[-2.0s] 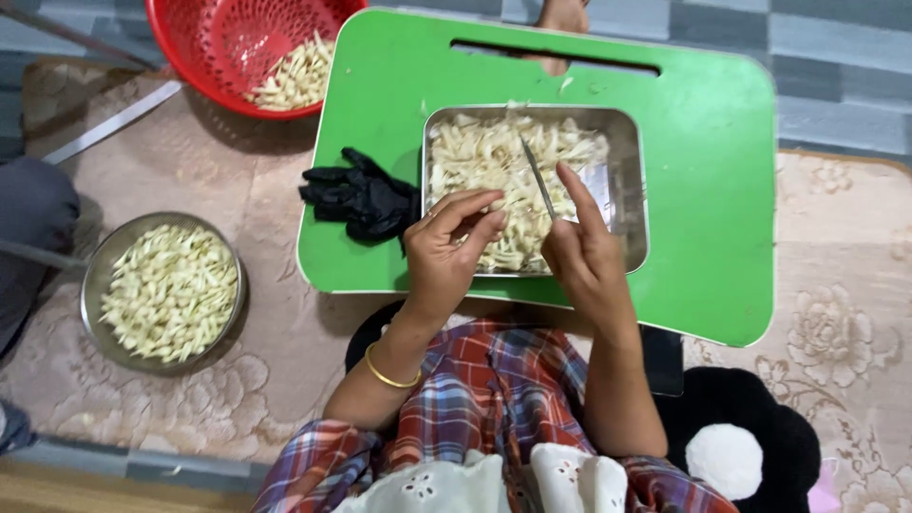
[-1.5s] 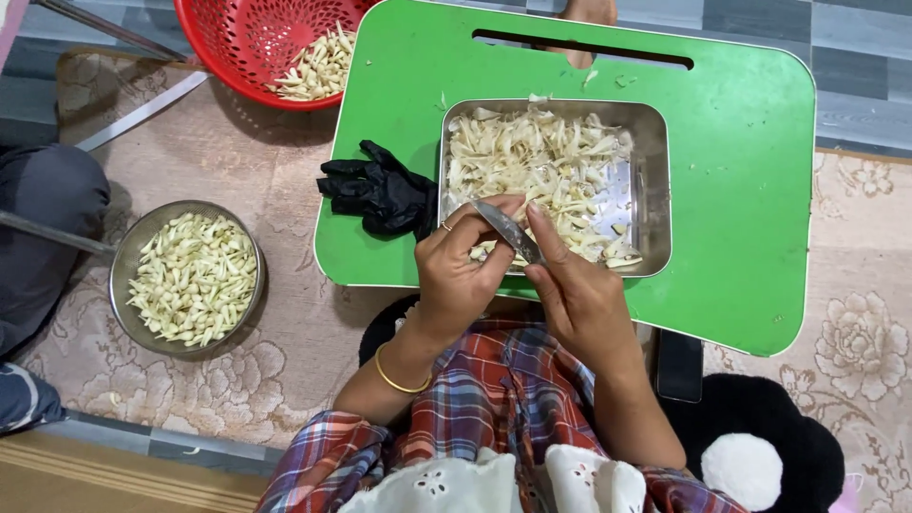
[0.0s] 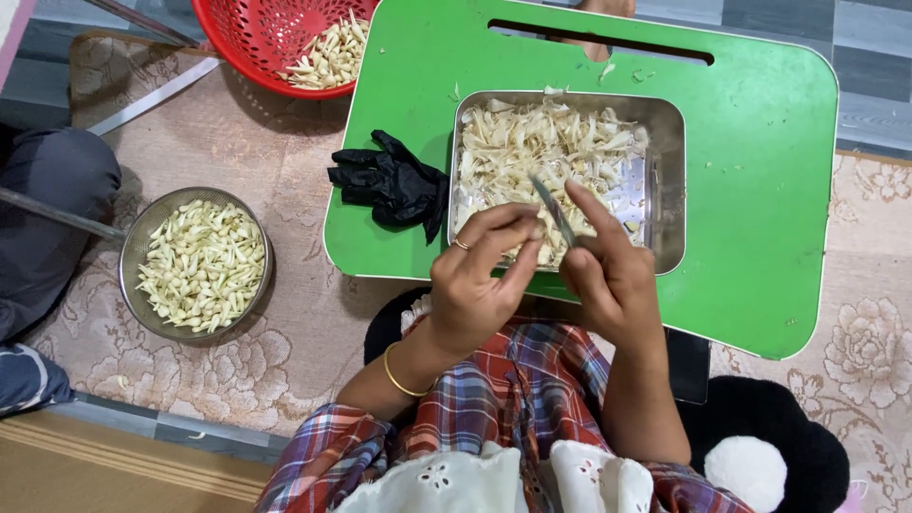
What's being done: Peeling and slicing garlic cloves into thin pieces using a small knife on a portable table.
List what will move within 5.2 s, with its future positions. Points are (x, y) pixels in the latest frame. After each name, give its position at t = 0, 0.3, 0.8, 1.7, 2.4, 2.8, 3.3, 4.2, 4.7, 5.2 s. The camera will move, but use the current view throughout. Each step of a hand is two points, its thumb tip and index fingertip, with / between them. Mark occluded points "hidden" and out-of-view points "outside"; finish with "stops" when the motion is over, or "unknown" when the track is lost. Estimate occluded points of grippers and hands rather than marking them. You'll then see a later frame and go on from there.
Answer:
small yellow-handled knife: (570, 239) (554, 260) (550, 257) (538, 226) (597, 194) (586, 209) (572, 228) (553, 232) (556, 235) (553, 224)
garlic clove: (539, 228) (534, 223) hidden hidden (530, 193) (530, 191) (543, 205) hidden hidden hidden
left hand: (536, 230)/(538, 224) (536, 228)/(536, 214) (542, 226)/(545, 227) (535, 224)/(536, 229) (528, 202)/(538, 177) (537, 205)/(537, 169) (547, 222)/(562, 176) (548, 229)/(572, 186) (547, 229)/(570, 184) (543, 222)/(562, 193)
right hand: (569, 252)/(565, 193) (553, 271)/(544, 213) (552, 273)/(542, 219) (550, 251)/(544, 207) (599, 207)/(593, 195) (573, 234)/(560, 181) (590, 235)/(564, 192) (565, 253)/(559, 205) (566, 253)/(557, 207) (567, 246)/(559, 202)

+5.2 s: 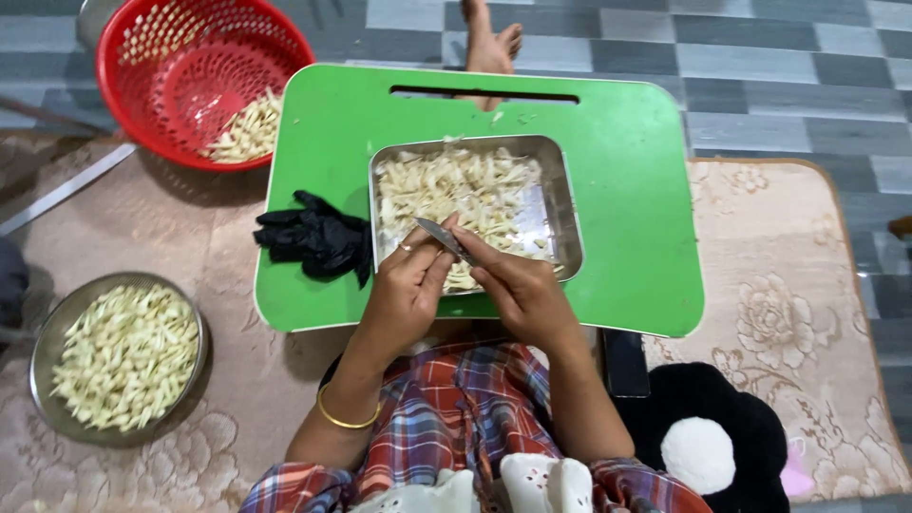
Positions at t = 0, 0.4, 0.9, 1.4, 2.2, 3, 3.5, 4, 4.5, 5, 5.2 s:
small yellow-handled knife: (465, 256) (487, 228) (482, 246) (477, 263) (477, 262) (469, 261) (468, 263) (470, 265) (520, 245) (467, 257) (468, 257)
left hand: (453, 255)/(465, 228) (439, 237)/(445, 199) (447, 244)/(444, 227) (434, 234)/(434, 225) (441, 243)/(440, 234) (435, 239)/(438, 222) (437, 238)/(440, 221) (440, 236)/(441, 225) (443, 228)/(449, 210) (445, 235)/(451, 233) (446, 237)/(452, 233)
right hand: (481, 274)/(465, 237) (490, 235)/(488, 186) (479, 246)/(454, 216) (479, 253)/(455, 217) (488, 247)/(458, 219) (474, 253)/(449, 216) (472, 252)/(449, 217) (473, 252)/(450, 220) (527, 222)/(500, 230) (475, 269)/(464, 224) (476, 271)/(463, 228)

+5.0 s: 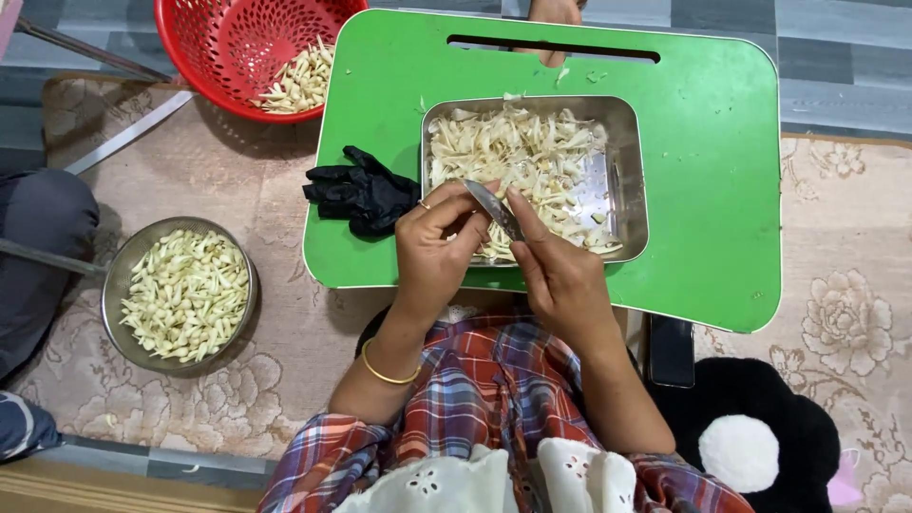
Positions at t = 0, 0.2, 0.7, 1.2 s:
small yellow-handled knife: (513, 231) (513, 231) (511, 233) (574, 224)
left hand: (491, 205)/(497, 204) (491, 208)/(499, 204) (496, 215)/(499, 209) (483, 204)/(488, 178)
right hand: (520, 244)/(512, 194) (521, 246)/(511, 199) (516, 248)/(507, 201) (583, 197)/(557, 203)

